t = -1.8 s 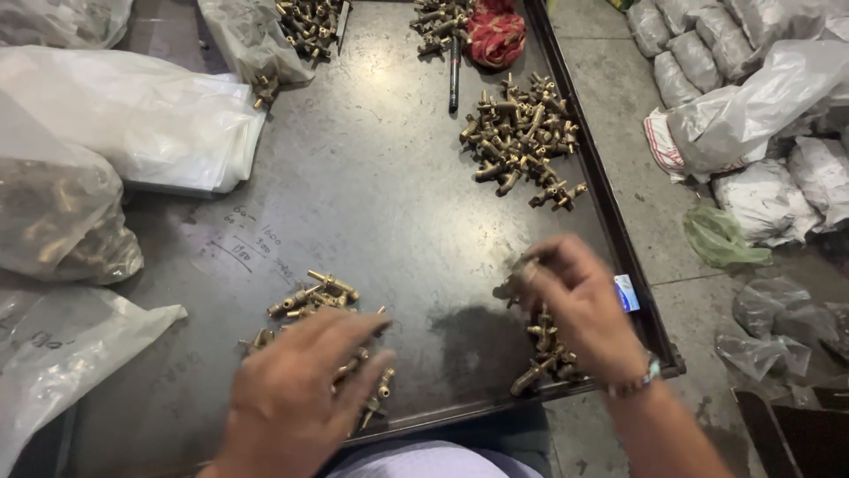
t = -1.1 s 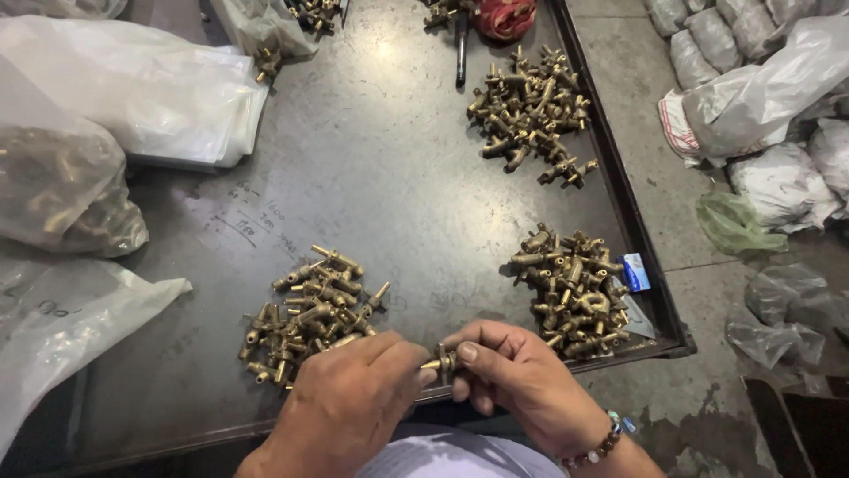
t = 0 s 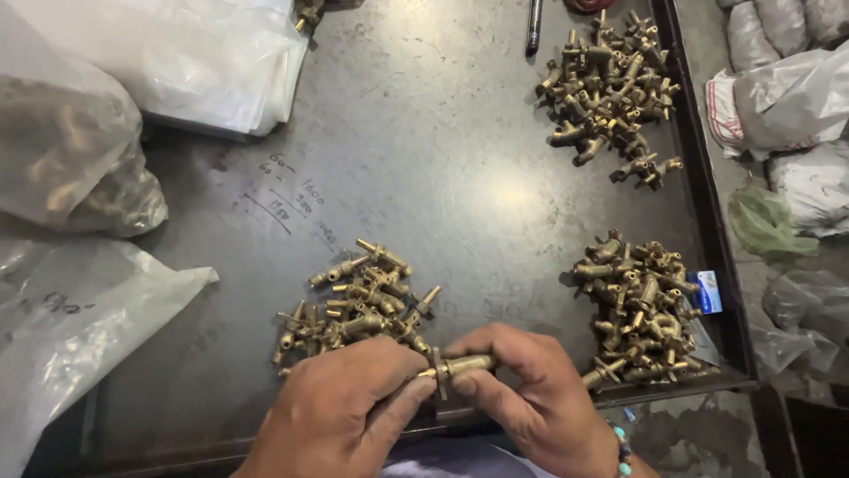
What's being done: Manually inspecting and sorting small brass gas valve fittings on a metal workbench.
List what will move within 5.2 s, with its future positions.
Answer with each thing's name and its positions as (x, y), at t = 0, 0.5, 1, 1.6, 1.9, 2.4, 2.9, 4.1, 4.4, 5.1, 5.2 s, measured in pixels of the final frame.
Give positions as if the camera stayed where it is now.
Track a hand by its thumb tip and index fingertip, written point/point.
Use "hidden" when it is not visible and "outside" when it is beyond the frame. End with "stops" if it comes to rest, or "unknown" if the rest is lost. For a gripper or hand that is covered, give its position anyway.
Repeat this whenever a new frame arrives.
brass gas valve fitting: (451, 368) (417, 338) hidden hidden hidden hidden hidden hidden hidden hidden hidden
brass gas valve fitting: hidden hidden (591, 308) (462, 276) (442, 293) (442, 308) (447, 311) (395, 350) hidden hidden hidden
brass gas valve fitting: hidden hidden hidden hidden (576, 290) (576, 290) (576, 290) (576, 290) (558, 280) (512, 399) (511, 405)
left hand: (423, 386)/(423, 367) (403, 361)/(394, 346) (404, 326)/(373, 313) (458, 319)/(438, 288) (424, 303)/(408, 293) (434, 322)/(410, 324) (407, 311)/(413, 350) (386, 358)/(364, 343) (401, 357)/(378, 334) (474, 379)/(458, 377) (475, 387)/(453, 386)
right hand: (460, 380)/(454, 353) (468, 338)/(466, 322) (583, 318)/(585, 293) (488, 253)/(466, 262) (464, 270)/(452, 295) (463, 282)/(449, 303) (463, 333)/(446, 289) (562, 280)/(577, 255) (537, 277)/(544, 266) (511, 344)/(486, 354) (508, 352)/(482, 362)

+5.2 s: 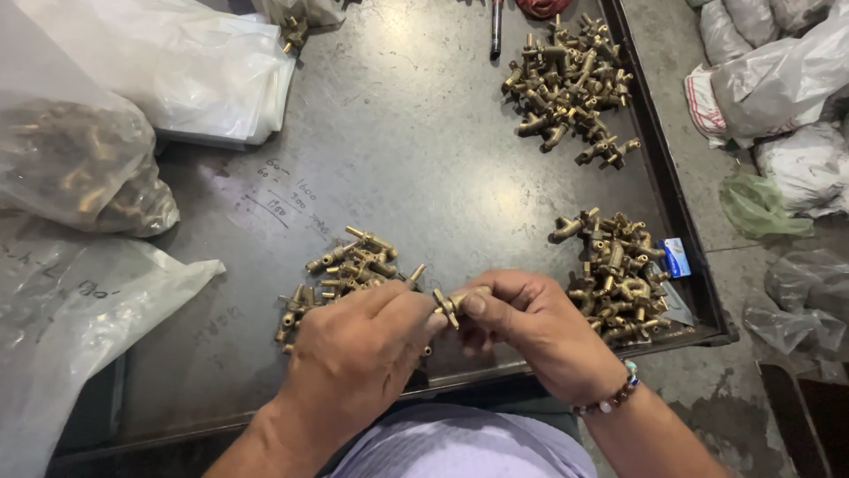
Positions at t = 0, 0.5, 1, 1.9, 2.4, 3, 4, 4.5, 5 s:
brass gas valve fitting: (450, 307) (461, 306) (449, 315) (356, 311) hidden hidden hidden hidden hidden
brass gas valve fitting: (568, 230) (568, 230) (568, 230) (567, 215) (467, 296) (460, 310) (458, 323) (454, 314) (465, 316)
left hand: (437, 322)/(417, 322) (430, 318)/(426, 333) (423, 336)/(417, 338) (338, 304)/(318, 291) (445, 325)/(434, 286) (436, 332)/(426, 312) (452, 340)/(427, 344) (432, 313)/(430, 363) (442, 332)/(427, 341)
right hand: (474, 298)/(453, 313) (467, 318)/(445, 280) (455, 320)/(450, 321) (556, 228)/(565, 208) (485, 274)/(461, 269) (486, 278)/(462, 301) (472, 297)/(467, 329) (474, 316)/(459, 293) (477, 324)/(466, 325)

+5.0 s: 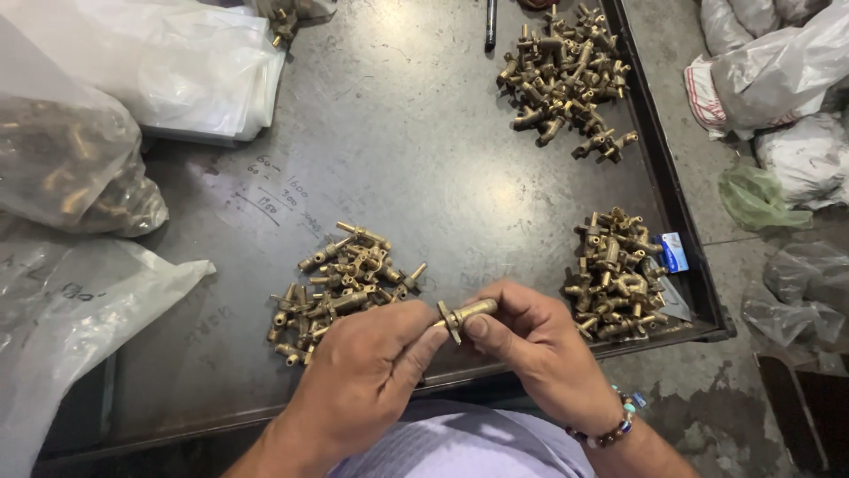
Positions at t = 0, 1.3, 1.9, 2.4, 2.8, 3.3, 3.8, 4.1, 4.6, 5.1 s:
brass gas valve fitting: hidden (512, 312) (460, 324) (454, 329) (454, 319) (459, 315) (447, 328) (372, 298) (374, 306) (382, 304)
left hand: (439, 332)/(424, 341) (446, 325)/(439, 272) (439, 338)/(424, 334) (435, 336)/(411, 344) (425, 323)/(418, 358) (431, 329)/(435, 351) (430, 349)/(406, 353) (364, 313)/(340, 312) (362, 312)/(344, 302) (387, 324)/(369, 308)
right hand: (475, 323)/(464, 324) (529, 286)/(517, 296) (490, 301)/(466, 320) (477, 314)/(455, 321) (465, 328)/(446, 297) (468, 322)/(454, 300) (487, 307)/(477, 314) (578, 285)/(598, 269) (561, 284)/(585, 284) (544, 285)/(561, 273)

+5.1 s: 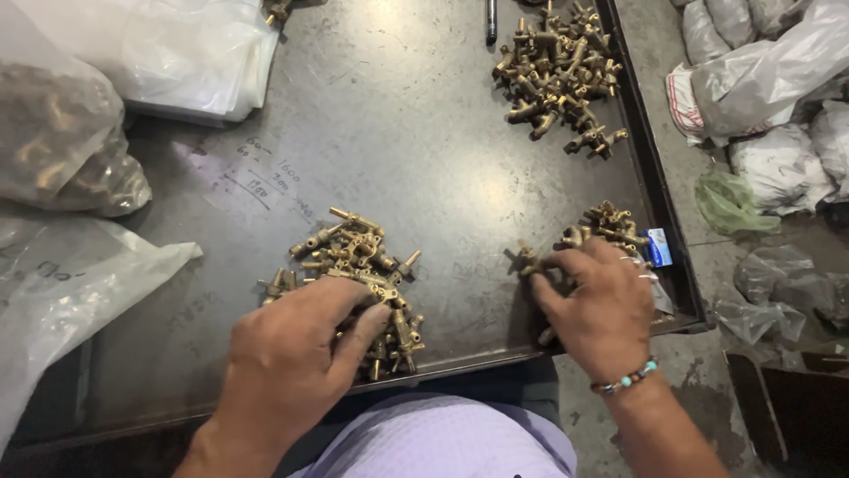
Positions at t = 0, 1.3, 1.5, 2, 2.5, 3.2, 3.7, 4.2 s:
brass gas valve fitting: (531, 263) (451, 334) (451, 333) (456, 325) (463, 327) (452, 333) (390, 305) (373, 321)
left hand: (380, 314)/(362, 298) (437, 344)/(413, 347) (437, 345)/(413, 351) (434, 339)/(414, 350) (427, 334)/(427, 372) (425, 356)/(415, 353) (374, 328)/(365, 316) (335, 314)/(319, 302)
right hand: (533, 279)/(550, 268) (474, 326)/(459, 331) (472, 329)/(456, 325) (467, 334)/(454, 312) (469, 343)/(462, 298) (465, 330)/(458, 329) (547, 244)/(567, 229) (553, 261)/(576, 242)

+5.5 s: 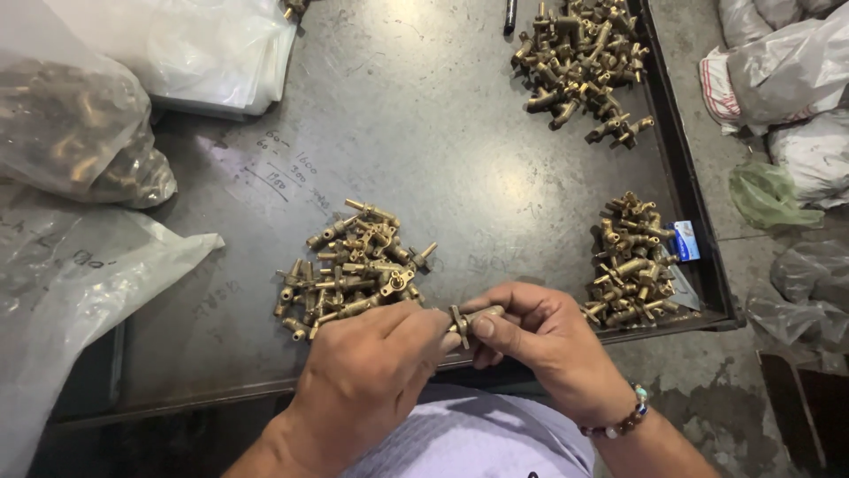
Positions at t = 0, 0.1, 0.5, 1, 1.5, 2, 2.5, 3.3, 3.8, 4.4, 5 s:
brass gas valve fitting: (470, 321) (472, 319) (473, 335) (464, 346) (395, 291) (381, 286) (374, 290) (360, 296) stops
brass gas valve fitting: hidden hidden hidden hidden hidden (638, 274) (538, 298) (483, 332) (469, 341) (480, 329) (484, 346)
left hand: (450, 341)/(439, 331) (452, 341)/(433, 340) (442, 336)/(439, 367) (451, 364)/(440, 364) (380, 309)/(364, 295) (350, 294)/(334, 287) (375, 284)/(350, 250) (454, 341)/(430, 346) (458, 352)/(429, 359) (437, 334)/(437, 368) (470, 368)/(434, 368)
right hand: (485, 321)/(467, 311) (484, 324)/(465, 309) (483, 351)/(476, 312) (480, 340)/(478, 349) (637, 278)/(656, 259) (628, 282)/(639, 266) (551, 320)/(551, 296) (497, 335)/(476, 340) (482, 336)/(463, 342) (478, 347)/(473, 309) (488, 317)/(505, 354)

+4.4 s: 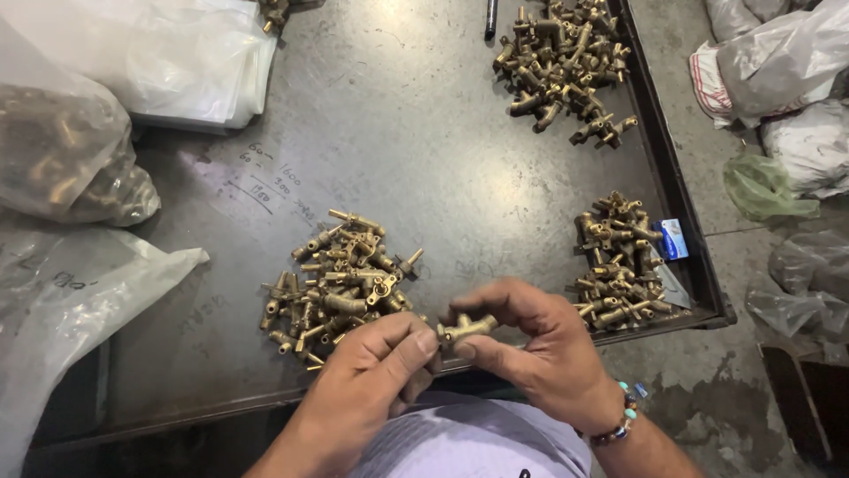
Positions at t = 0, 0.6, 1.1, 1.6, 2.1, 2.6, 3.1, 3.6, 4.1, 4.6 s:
brass gas valve fitting: (464, 329) (470, 346) (361, 306) (385, 297) (390, 297) (390, 297) (390, 297) (390, 297) (390, 297) hidden
brass gas valve fitting: hidden hidden (596, 218) (585, 209) (473, 313) (456, 330) (456, 343) (453, 330) (466, 324) (388, 287)
left hand: (423, 336)/(425, 370) (457, 370)/(421, 370) (343, 308)/(325, 309) (363, 304)/(340, 300) (448, 334)/(443, 317) (436, 341)/(421, 342) (437, 355)/(415, 361) (426, 333)/(422, 371) (436, 348)/(430, 362) (373, 312)/(354, 314)
right hand: (465, 348)/(459, 310) (476, 318)/(494, 354) (575, 234)/(607, 213) (576, 219)/(586, 207) (507, 313)/(495, 298) (479, 326)/(465, 324) (471, 344)/(451, 332) (466, 346)/(459, 314) (473, 338)/(470, 317) (559, 243)/(574, 221)

